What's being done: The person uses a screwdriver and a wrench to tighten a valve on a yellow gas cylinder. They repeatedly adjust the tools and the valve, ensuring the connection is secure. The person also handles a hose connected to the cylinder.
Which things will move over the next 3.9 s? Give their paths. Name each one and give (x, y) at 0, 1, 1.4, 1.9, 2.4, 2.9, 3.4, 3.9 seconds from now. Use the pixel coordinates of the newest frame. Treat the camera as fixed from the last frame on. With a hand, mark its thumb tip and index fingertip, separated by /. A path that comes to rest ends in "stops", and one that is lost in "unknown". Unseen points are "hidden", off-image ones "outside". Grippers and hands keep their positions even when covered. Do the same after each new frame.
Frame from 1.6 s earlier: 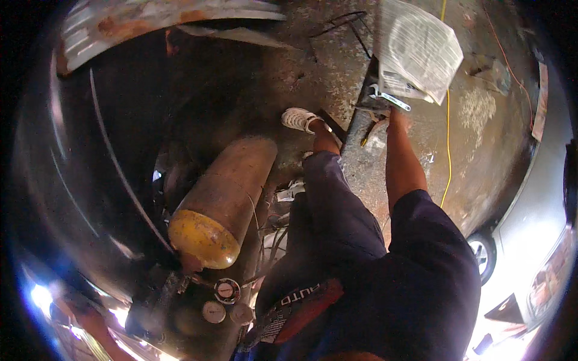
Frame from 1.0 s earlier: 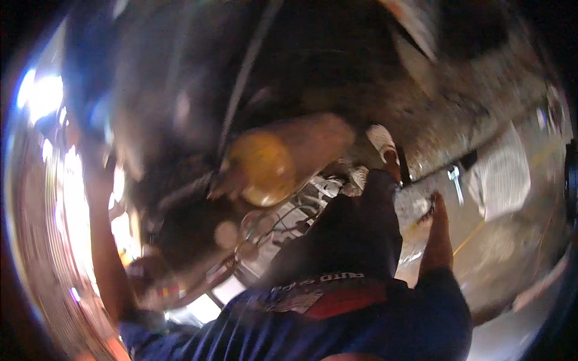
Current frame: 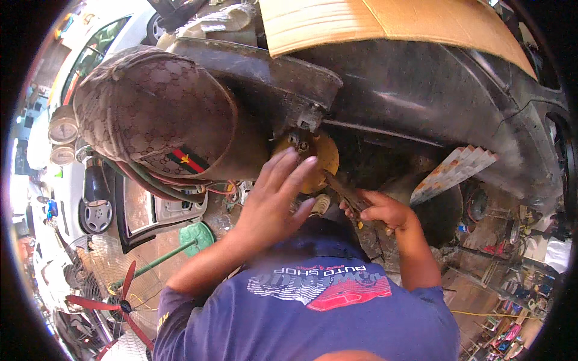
rusty locking pliers with yellow-tipped handle: (348, 196) (421, 172) (392, 213) (375, 282) (370, 293) (369, 289) (359, 261) (339, 216)
left hand: (310, 202)/(312, 158) (339, 63)/(325, 18) (383, 220)/(375, 205) (373, 293)/(364, 272) (360, 305)/(345, 287) (359, 297)/(342, 280) (353, 265)/(333, 249) (336, 235)/(321, 201)
right hand: (366, 219)/(346, 200) (435, 181)/(414, 176) (408, 213)/(386, 206) (389, 263)/(392, 257) (409, 278)/(407, 272) (411, 270)/(409, 264) (399, 255)/(385, 220) (352, 219)/(331, 197)

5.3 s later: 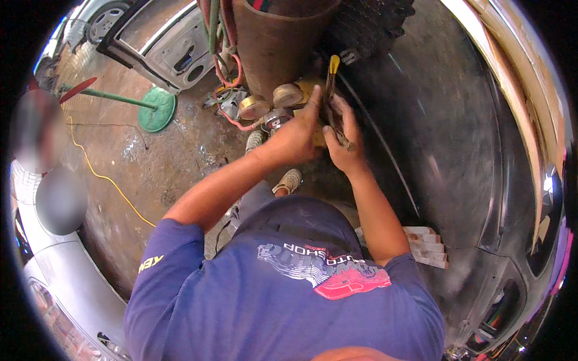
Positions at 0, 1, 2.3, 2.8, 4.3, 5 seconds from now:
rusty locking pliers with yellow-tipped handle: (331, 110) (309, 135) (343, 188) (341, 183) (346, 125) (343, 123)
left hand: (322, 140)/(317, 82) (304, 137)/(299, 98) (316, 187)/(316, 171) (326, 184)/(321, 165) (346, 150)/(350, 69) (335, 124)/(353, 80)
right hand: (326, 129)/(335, 100) (324, 160)/(334, 175) (378, 230)/(389, 220) (360, 206)/(372, 148) (338, 138)/(347, 119) (353, 148)/(359, 165)

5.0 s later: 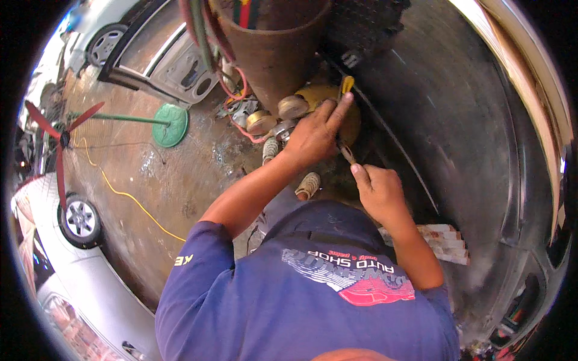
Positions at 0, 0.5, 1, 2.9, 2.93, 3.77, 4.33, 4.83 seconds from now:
rusty locking pliers with yellow-tipped handle: (343, 140) (329, 147) (331, 153) (399, 104) (397, 102) (368, 92) (377, 99) (336, 122)
left hand: (337, 140)/(348, 93) (327, 144)/(340, 103) (326, 147)/(342, 110) (394, 98)/(396, 76) (390, 90)/(393, 73) (358, 73)/(367, 67) (366, 78)/(372, 71) (339, 124)/(333, 80)
right hand: (355, 166)/(364, 181) (338, 175)/(350, 177) (341, 184)/(353, 184) (413, 145)/(419, 146) (415, 142)/(419, 143) (389, 134)/(398, 136) (395, 146)/(405, 135) (343, 155)/(349, 143)

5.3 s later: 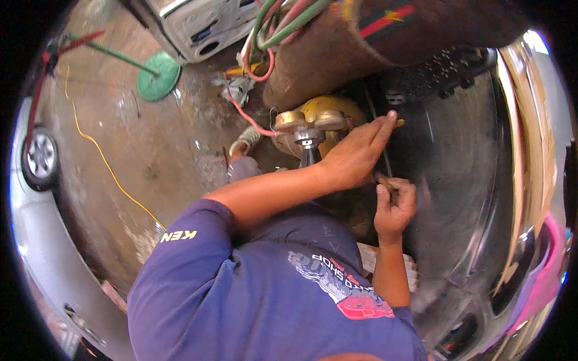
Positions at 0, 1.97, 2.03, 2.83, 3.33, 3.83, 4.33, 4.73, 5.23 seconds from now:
rusty locking pliers with yellow-tipped handle: (379, 170) (338, 197) (335, 196) (345, 190) (350, 189) (352, 188) (360, 183) (364, 183) (398, 180)
left hand: (372, 170)/(391, 115) (343, 196)/(353, 170) (342, 195)/(352, 168) (351, 189)/(363, 161) (355, 187)/(369, 158) (357, 181)/(368, 149) (364, 183)/(371, 152) (369, 179)/(378, 150) (395, 179)/(400, 159)
right hand: (377, 186)/(390, 182) (348, 217)/(354, 217) (344, 214)/(351, 215) (350, 213)/(355, 208) (357, 207)/(364, 202) (352, 205)/(367, 185) (357, 193)/(372, 182) (363, 196)/(394, 162) (423, 182)/(415, 174)

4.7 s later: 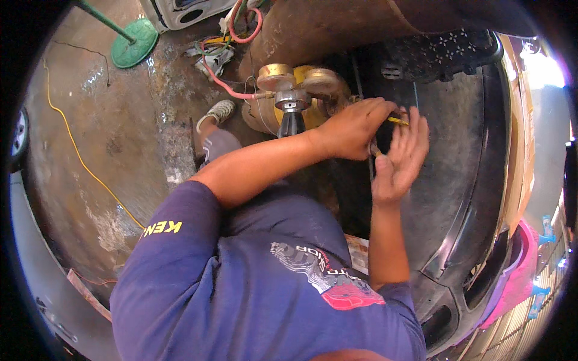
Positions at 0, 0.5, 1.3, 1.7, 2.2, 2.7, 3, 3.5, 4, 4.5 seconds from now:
rusty locking pliers with yellow-tipped handle: (376, 144) (414, 148) (449, 140) (462, 137) (454, 148) (466, 149) (474, 150) (473, 164) (480, 156) (478, 155)
left hand: (375, 144)/(393, 108) (404, 149)/(413, 126) (422, 140)/(421, 132) (449, 143)/(451, 140) (435, 141)/(440, 147) (436, 144)/(443, 144) (445, 153)/(448, 152) (452, 158)/(452, 164) (458, 151)/(457, 159) (463, 149)/(462, 158)
right hand: (385, 155)/(420, 120) (446, 151)/(437, 142) (474, 152)/(471, 148) (471, 148)/(472, 148) (470, 149)/(468, 154) (486, 161)/(477, 166) (484, 178)/(478, 176) (474, 199)/(473, 201) (483, 196)/(477, 200) (481, 191)/(465, 204)

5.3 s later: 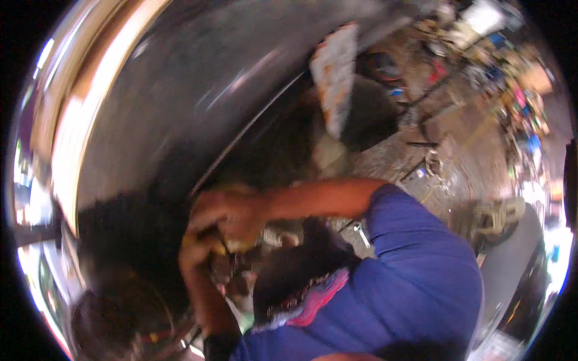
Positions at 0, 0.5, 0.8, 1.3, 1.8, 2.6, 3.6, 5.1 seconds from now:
rusty locking pliers with yellow-tipped handle: (201, 235) (187, 203) (176, 217) (168, 222) (158, 230) (156, 229) (157, 232) (182, 224)
left hand: (219, 229)/(215, 207) (203, 214)/(202, 184) (198, 231)/(198, 212) (187, 231)/(185, 209) (187, 244)/(184, 217) (188, 241)/(185, 211) (192, 249)/(187, 212) (217, 229)/(201, 201)
right hand: (216, 219)/(192, 223) (187, 220)/(159, 205) (161, 232)/(138, 223) (171, 212)/(152, 230) (150, 232)/(132, 244) (133, 232)/(131, 237) (141, 239)/(127, 245) (149, 214)/(164, 214)

